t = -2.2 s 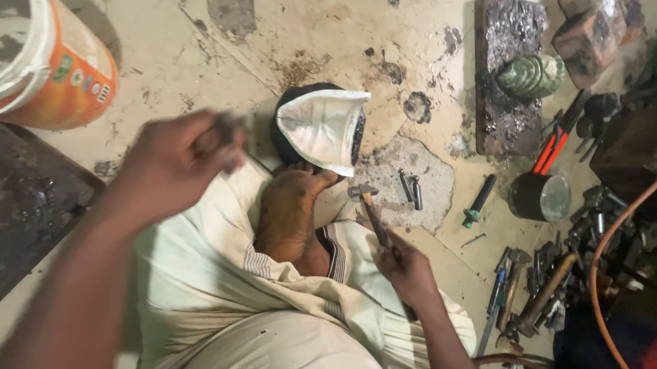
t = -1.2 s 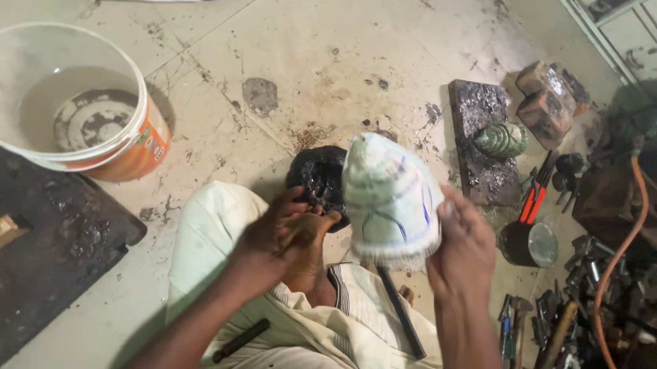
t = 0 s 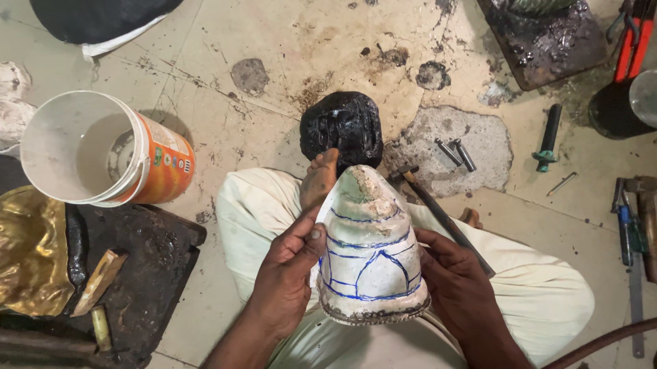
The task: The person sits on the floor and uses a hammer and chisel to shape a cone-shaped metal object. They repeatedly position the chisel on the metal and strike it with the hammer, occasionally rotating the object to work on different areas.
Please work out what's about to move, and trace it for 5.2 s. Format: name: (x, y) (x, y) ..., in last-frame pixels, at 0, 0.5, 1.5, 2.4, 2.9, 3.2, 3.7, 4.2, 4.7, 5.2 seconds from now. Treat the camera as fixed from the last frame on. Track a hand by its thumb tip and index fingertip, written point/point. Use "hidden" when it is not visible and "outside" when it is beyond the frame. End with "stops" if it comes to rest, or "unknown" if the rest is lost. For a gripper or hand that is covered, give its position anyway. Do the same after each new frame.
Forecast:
cone-shaped silver metal piece with blue markings: (370, 246) (365, 243) (357, 234) (368, 244) (358, 239) (353, 238) (349, 234) (332, 121) stops
left hand: (323, 228)/(340, 203) (310, 222)/(335, 194) (293, 216)/(326, 204) (295, 222)/(327, 193) (296, 212)/(332, 202) (291, 211)/(329, 205) (287, 205)/(323, 188) (308, 124)/(301, 106) (309, 125)/(311, 108) (315, 123)/(304, 114)
right hand: (419, 249)/(400, 236) (421, 240)/(404, 221) (413, 241)/(393, 227) (430, 229)/(417, 216) (425, 225)/(408, 217) (428, 213)/(401, 217) (403, 262)/(394, 241) (383, 157)/(388, 120) (362, 154)/(366, 148) (347, 151)/(364, 149)

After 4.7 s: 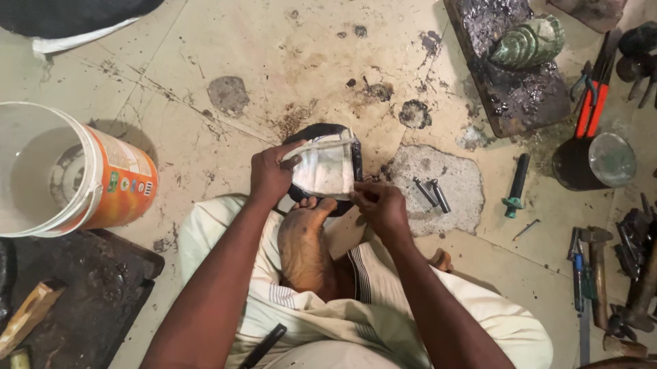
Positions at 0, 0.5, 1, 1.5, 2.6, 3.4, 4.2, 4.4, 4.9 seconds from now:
cone-shaped silver metal piece with blue markings: (323, 167) (323, 161) (327, 172) (328, 177) (333, 172) (320, 159) (319, 153) (318, 149) (314, 147)
hammer with dark wooden handle: (467, 340) (467, 340) (467, 340) (467, 340) (467, 340) (467, 340) (467, 340) (467, 340) (447, 251)
left hand: (297, 157)/(301, 140) (304, 155)/(292, 144) (297, 152)/(296, 151) (298, 154)/(295, 164) (330, 212)/(334, 195) (325, 195)/(337, 173) (324, 183)/(338, 166) (321, 178)/(335, 160) (320, 181)/(332, 160)
right hand: (351, 194)/(356, 186) (337, 189)/(354, 187) (346, 182)/(357, 182) (342, 183)/(355, 180) (387, 314)/(382, 303) (359, 283)/(358, 272) (352, 258)/(350, 245) (352, 263)/(349, 250) (434, 258)/(432, 246)

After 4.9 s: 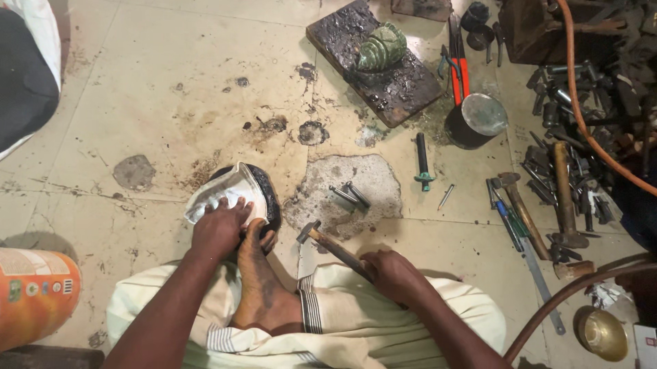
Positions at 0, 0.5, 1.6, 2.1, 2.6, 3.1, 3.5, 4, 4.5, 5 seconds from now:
hammer with dark wooden handle: (341, 252) (352, 251) (351, 232) (324, 208) (311, 198) (340, 198) (307, 201) (347, 189) (335, 174) (312, 202)
short steel punch: (358, 195) (358, 195) (277, 184) (277, 181) (280, 186) (282, 185) (282, 186) (281, 187) (282, 181) (279, 190)
left hand: (244, 227)/(250, 203) (246, 227)/(251, 202) (272, 186)/(268, 175) (264, 188)/(267, 172) (259, 194)/(269, 172) (264, 194)/(269, 177) (266, 187)/(269, 174) (263, 198)/(269, 181) (261, 196)/(270, 178) (263, 193)/(268, 175)
right hand: (365, 264)/(362, 253) (372, 212)/(373, 197) (368, 246)/(370, 235) (333, 245)/(335, 213) (330, 234)/(331, 206) (352, 243)/(354, 215) (329, 242)/(323, 211) (346, 232)/(351, 204) (336, 225)/(333, 200) (331, 232)/(330, 215)

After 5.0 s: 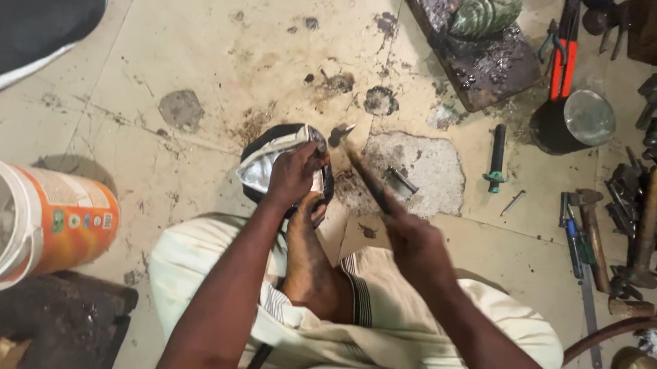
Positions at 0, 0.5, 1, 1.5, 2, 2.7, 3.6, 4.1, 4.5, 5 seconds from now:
hammer with dark wooden handle: (370, 179) (390, 171) (412, 146) (371, 177) (377, 180) (375, 175) (360, 184) (415, 186) (369, 188) (453, 157)
left hand: (311, 156)/(321, 137) (315, 157)/(323, 146) (318, 158)/(322, 143) (321, 159)/(329, 150) (327, 161)/(329, 157) (327, 160)/(329, 157) (323, 154)/(324, 143) (319, 156)/(320, 147) (323, 155)/(324, 142) (328, 165)/(327, 152)
right hand: (390, 221)/(391, 202) (410, 216)/(414, 191) (411, 218)/(406, 213) (400, 223)/(396, 208) (405, 218)/(401, 199) (398, 224)/(398, 195) (376, 229)/(373, 191) (393, 220)/(405, 189) (375, 222)/(376, 185) (413, 211)/(420, 190)

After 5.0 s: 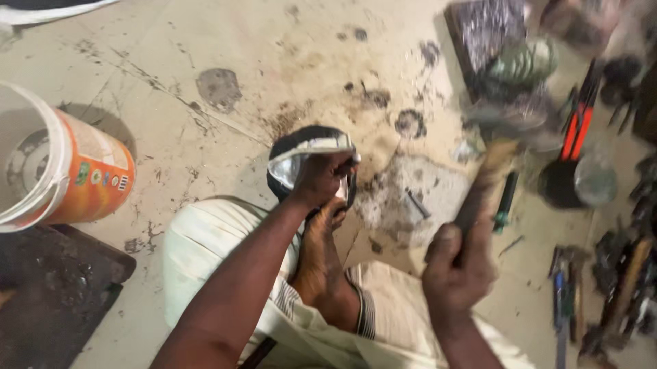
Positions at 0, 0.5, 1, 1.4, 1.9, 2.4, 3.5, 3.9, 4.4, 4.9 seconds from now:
hammer with dark wooden handle: (483, 190) (435, 190) (386, 198) (436, 190) (390, 200) (472, 157) (398, 198) (433, 193) (400, 202) (382, 209)
short steel punch: (354, 159) (362, 166) (352, 169) (360, 167) (349, 169) (350, 162) (340, 166) (341, 156) (337, 166) (336, 168)
left hand: (350, 171)/(352, 159) (357, 171)/(358, 157) (359, 173)/(357, 157) (361, 176)/(359, 160) (356, 176)/(357, 160) (351, 177)/(352, 166) (341, 165)/(342, 159) (335, 171)/(338, 171) (340, 167)/(341, 167) (344, 165)/(343, 162)
right hand: (435, 232)/(443, 213) (423, 233)/(433, 204) (410, 228)/(412, 211) (428, 222)/(438, 196) (418, 221)/(422, 202) (439, 227)/(452, 198) (407, 242)/(413, 216) (411, 247)/(423, 226) (397, 252)/(408, 234) (385, 255)/(397, 228)

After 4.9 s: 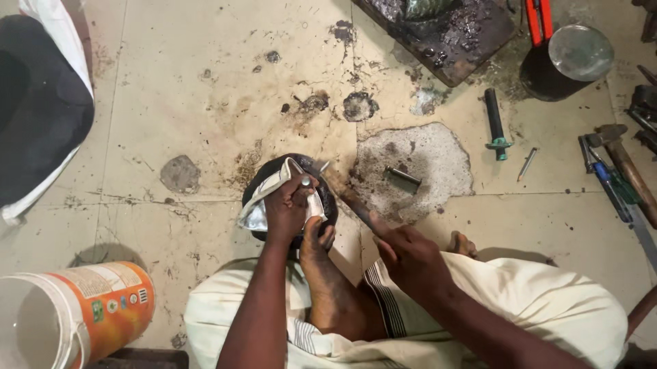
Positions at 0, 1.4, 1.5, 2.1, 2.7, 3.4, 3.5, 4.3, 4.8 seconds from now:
hammer with dark wooden handle: (354, 205) (341, 208) (356, 210) (407, 174) (396, 150) (360, 184) (376, 168) (355, 189) (403, 113)
short steel punch: (306, 183) (300, 186) (307, 170) (311, 167) (310, 165) (317, 171) (324, 171) (323, 177) (323, 167)
left hand: (311, 178)/(311, 174) (303, 180)/(309, 162) (306, 179)/(308, 165) (311, 181)/(310, 170) (313, 182)/(309, 172) (322, 178)/(319, 167) (321, 175)/(319, 163) (329, 182)/(324, 164) (329, 185)/(327, 172)
right hand: (380, 247)/(375, 218) (369, 236)/(359, 207) (374, 242)/(368, 218) (389, 227)/(387, 194) (376, 206)/(376, 169) (391, 207)/(379, 176) (384, 203)/(380, 168) (377, 193)/(379, 172) (401, 180)/(399, 138)

